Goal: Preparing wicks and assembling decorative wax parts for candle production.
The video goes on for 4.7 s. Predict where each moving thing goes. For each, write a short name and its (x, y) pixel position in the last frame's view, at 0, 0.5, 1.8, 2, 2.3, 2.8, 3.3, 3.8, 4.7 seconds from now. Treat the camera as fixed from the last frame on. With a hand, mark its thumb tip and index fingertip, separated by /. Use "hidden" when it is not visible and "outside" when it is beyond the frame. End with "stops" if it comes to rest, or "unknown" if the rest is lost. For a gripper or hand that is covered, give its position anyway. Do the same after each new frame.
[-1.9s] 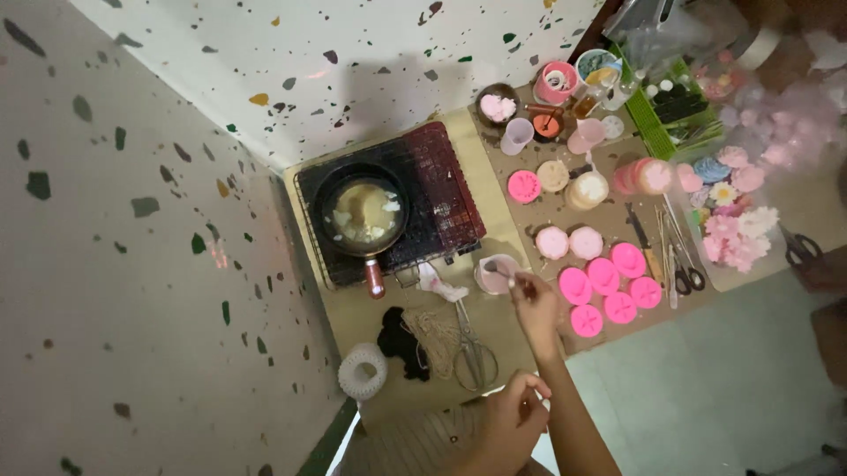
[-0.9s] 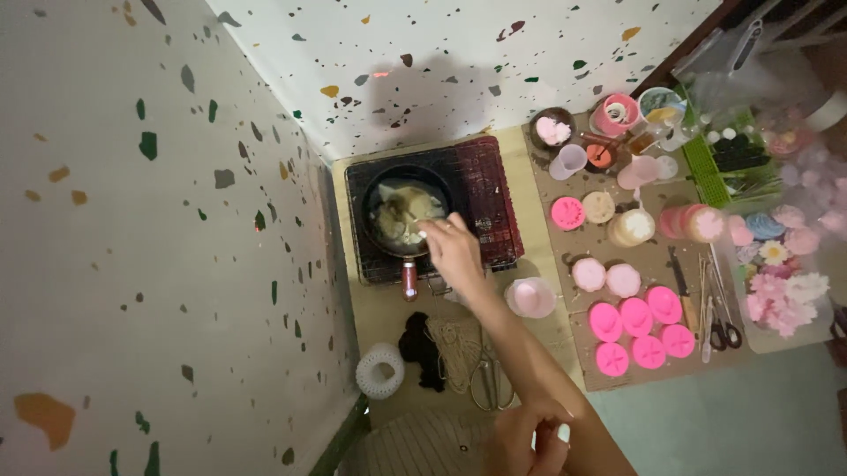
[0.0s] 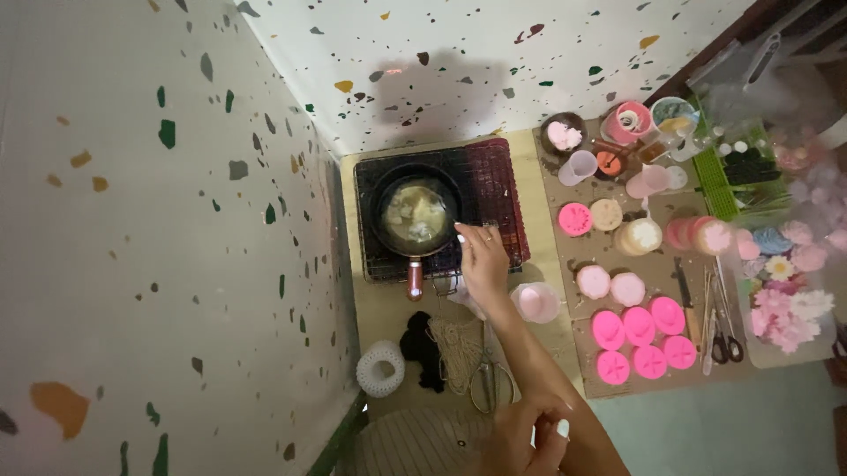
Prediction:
metal spoon: (447, 225) (447, 246) (416, 235) (421, 235) (438, 238) (439, 246) (437, 258) (433, 260) (423, 261)
left hand: (555, 425)/(561, 410) (560, 420)/(562, 405) (565, 420)/(564, 404) (561, 418)/(562, 402) (557, 416)/(560, 400) (564, 419)/(564, 399) (560, 413)/(563, 397) (560, 411)/(563, 395) (555, 409)/(556, 394)
right hand: (465, 237)/(458, 225) (469, 269)/(462, 259) (436, 261)/(427, 248) (447, 264)/(439, 251) (468, 267)/(459, 254) (470, 270)/(460, 259) (467, 283)/(456, 270) (462, 285)/(452, 276) (458, 280)/(448, 271)

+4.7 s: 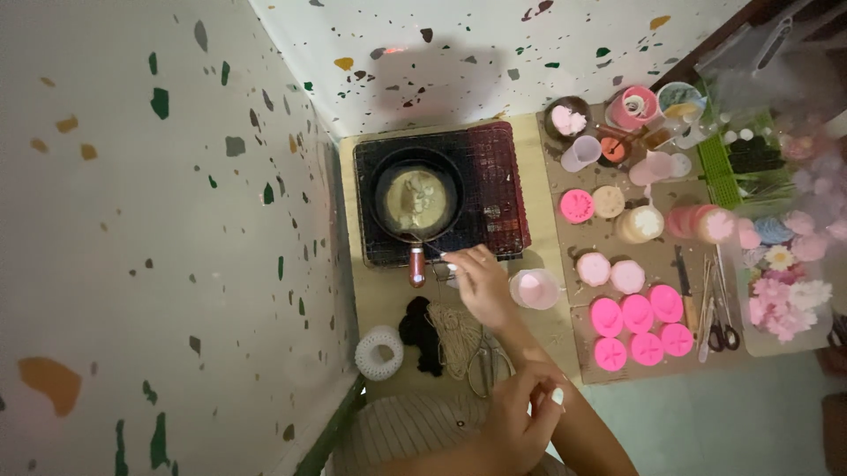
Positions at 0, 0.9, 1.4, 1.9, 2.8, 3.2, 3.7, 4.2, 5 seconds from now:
metal spoon: (425, 245) (428, 217) (425, 236) (458, 198) (551, 302) (558, 328) stops
translucent pink plastic cup: (535, 288) (535, 288) (535, 288) (535, 288) (535, 288) (539, 294) (544, 317) stops
left hand: (555, 397)/(556, 382) (551, 395)/(552, 379) (549, 396)/(552, 379) (556, 405)/(558, 387) (586, 446)/(594, 431) (577, 438)/(583, 425) (582, 435)/(589, 420) (584, 429)/(588, 420) (581, 436)/(589, 429)
right hand: (458, 265)/(448, 256) (441, 238)/(439, 223) (443, 255)/(438, 244) (480, 237)/(474, 219) (567, 319)/(573, 310) (517, 305)/(560, 293) (571, 347)/(593, 325) (516, 274)/(524, 264) (512, 261)/(523, 253)

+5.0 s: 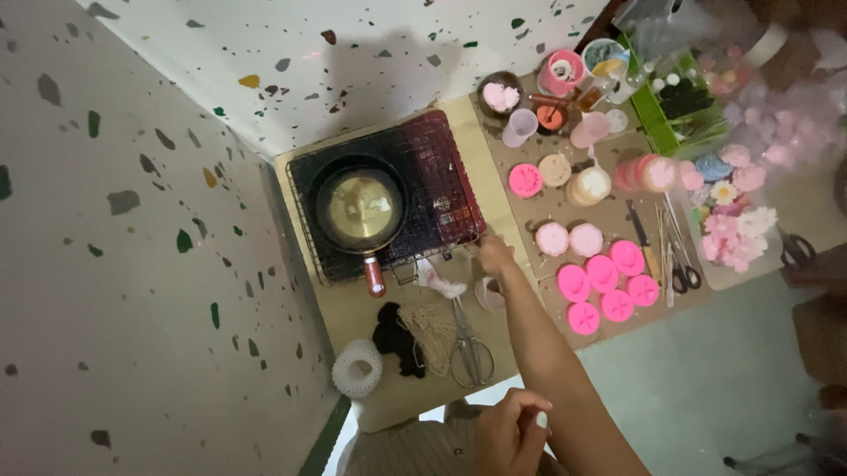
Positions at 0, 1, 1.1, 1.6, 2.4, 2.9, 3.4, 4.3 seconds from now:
round cream silicone mold: (592, 184) (592, 184) (592, 184) (592, 184) (597, 204) (660, 228) (675, 212) (683, 213)
white wax flower: (594, 182) (594, 182) (594, 182) (594, 182) (600, 202) (663, 228) (678, 212) (686, 214)
left hand: (536, 416)/(542, 408) outside outside/(559, 465) (567, 377)/(572, 358) (665, 224)/(644, 212) (811, 236)/(791, 213) outside/(829, 207) (841, 220)/(825, 212)
right hand: (464, 245)/(475, 234) (608, 333)/(607, 344) (600, 341)/(608, 339) (645, 218)/(646, 214) (667, 218)/(696, 177) (788, 215)/(788, 216) (840, 215)/(804, 215) outside/(832, 229)

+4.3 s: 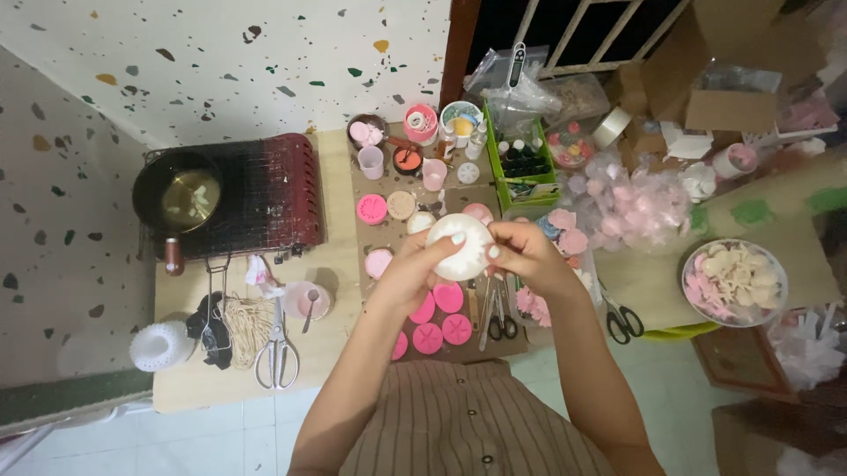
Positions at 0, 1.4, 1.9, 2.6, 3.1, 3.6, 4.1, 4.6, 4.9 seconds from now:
round cream silicone mold: (459, 247) (468, 254) (469, 248) (465, 248) (474, 237) (477, 247) (468, 266) (430, 267) (406, 259)
white wax flower: (459, 247) (471, 255) (471, 249) (465, 252) (474, 242) (478, 251) (475, 266) (560, 270) (563, 281)
left hand: (457, 239)/(468, 236) (459, 243)/(469, 242) (465, 231)/(474, 232) (456, 235)/(467, 234) (467, 228)/(474, 234) (471, 226)/(481, 237) (467, 239)/(476, 246) (424, 251)/(430, 253) (403, 256)/(415, 257)
right hand: (487, 250)/(479, 254) (505, 261)/(483, 257) (485, 270)/(483, 256) (483, 264)/(479, 251) (480, 263)/(501, 220) (475, 268)/(508, 221) (477, 280)/(502, 235) (595, 272)/(575, 259) (589, 277)/(580, 276)

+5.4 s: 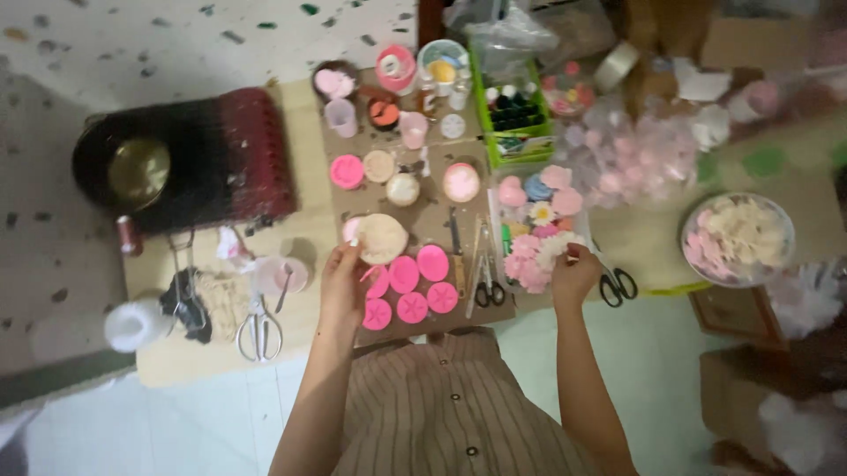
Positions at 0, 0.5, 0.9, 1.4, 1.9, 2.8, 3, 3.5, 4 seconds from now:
round cream silicone mold: (380, 238) (177, 353) (169, 354) (277, 233) (462, 221) (522, 238) (517, 238) (482, 238) (445, 242)
left hand: (355, 245)/(357, 249) (155, 378)/(167, 366) (153, 381)/(161, 375) (267, 247)/(272, 241) (438, 227)/(438, 220) (504, 264)/(506, 240) (501, 260)/(504, 237) (471, 249)/(469, 242) (421, 240)/(420, 232)
right hand: (563, 253)/(569, 246) (340, 283)/(334, 278) (336, 286)/(330, 283) (389, 225)/(387, 217) (481, 242)/(513, 219) (519, 249)/(554, 231) (513, 245)/(548, 233) (482, 248)/(505, 239) (467, 259)/(476, 222)

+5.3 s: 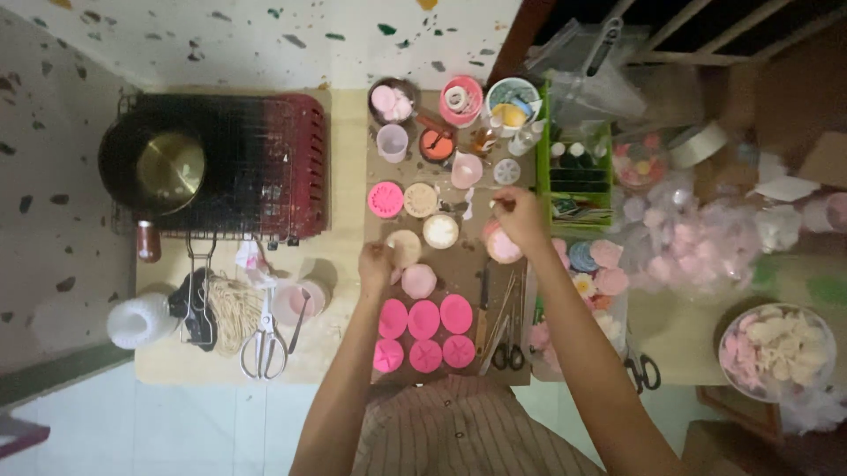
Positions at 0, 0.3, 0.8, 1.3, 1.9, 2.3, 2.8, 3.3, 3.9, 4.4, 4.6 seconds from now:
round cream silicone mold: (402, 247) (397, 225) (386, 229) (380, 222) (388, 227) stops
round cream silicone mold: (441, 230) (441, 230) (441, 230) (441, 230) (441, 230) (442, 219) (437, 230) (495, 286) (470, 291) (486, 318) (490, 326)
left hand: (388, 245)/(386, 245) (381, 217)/(380, 213) (373, 225)/(368, 226) (367, 237)/(367, 232) (402, 265)/(376, 243) (392, 268)/(368, 256) (379, 271)/(376, 266) (362, 310)/(358, 304) (469, 316)/(467, 292) (497, 367)/(497, 335) (505, 386)/(508, 346)
right hand: (497, 207)/(496, 199) (462, 213)/(461, 204) (406, 236)/(404, 231) (397, 223)/(389, 208) (407, 288)/(416, 256) (429, 247)/(446, 218) (429, 244)/(440, 210) (483, 302)/(506, 274) (536, 351)/(565, 335) (512, 363)/(512, 344) (529, 376)/(520, 362)

